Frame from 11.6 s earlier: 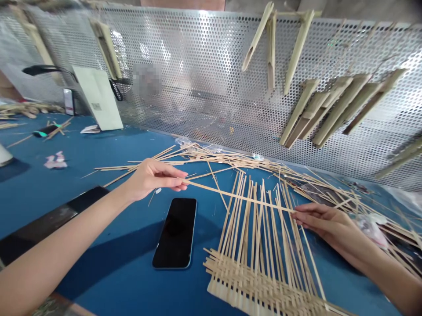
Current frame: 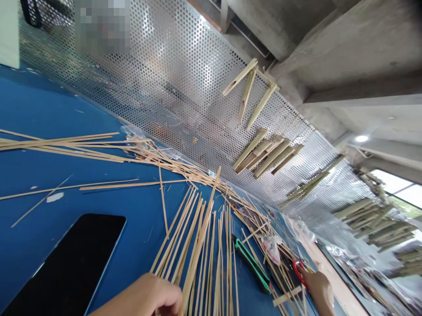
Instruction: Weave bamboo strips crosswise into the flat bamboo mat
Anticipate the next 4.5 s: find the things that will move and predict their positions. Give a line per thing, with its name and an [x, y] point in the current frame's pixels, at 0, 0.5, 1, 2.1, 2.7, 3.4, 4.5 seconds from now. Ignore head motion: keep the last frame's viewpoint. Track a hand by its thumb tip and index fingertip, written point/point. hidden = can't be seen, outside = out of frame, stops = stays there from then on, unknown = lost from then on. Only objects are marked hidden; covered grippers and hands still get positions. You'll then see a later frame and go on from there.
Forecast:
thin bamboo strip: hidden [222, 204] [213, 223] [210, 225] [217, 222] [215, 219] [212, 187]
scissors with red and yellow handles: [300, 269] [305, 278] [328, 291] stops
right hand: [298, 261]/[304, 269] [303, 263]/[308, 267] [231, 233]/[224, 230] [252, 241]/[250, 249] [263, 240]/[258, 235] [265, 233]/[260, 226] [248, 214]/[249, 212]

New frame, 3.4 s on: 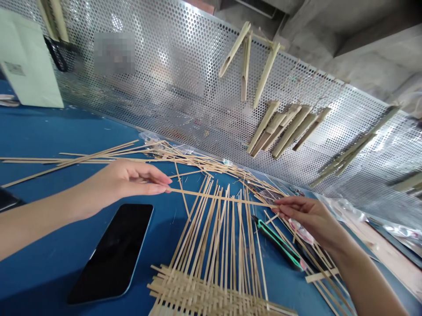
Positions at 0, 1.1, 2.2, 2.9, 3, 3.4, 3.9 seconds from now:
thin bamboo strip: [221, 197] [215, 170] [218, 195] [209, 176] [209, 177] [211, 174] [214, 181]
left hand: [165, 188]/[169, 182] [191, 185]/[188, 161] [212, 188]/[212, 191] [170, 156]/[171, 158] [169, 157]/[169, 159] [159, 157]/[159, 161] [198, 165]/[199, 166]
right hand: [278, 207]/[275, 203] [255, 189]/[258, 189] [225, 200]/[227, 205] [244, 193]/[244, 195] [245, 193]/[245, 196] [252, 193]/[252, 196] [241, 189]/[240, 193]

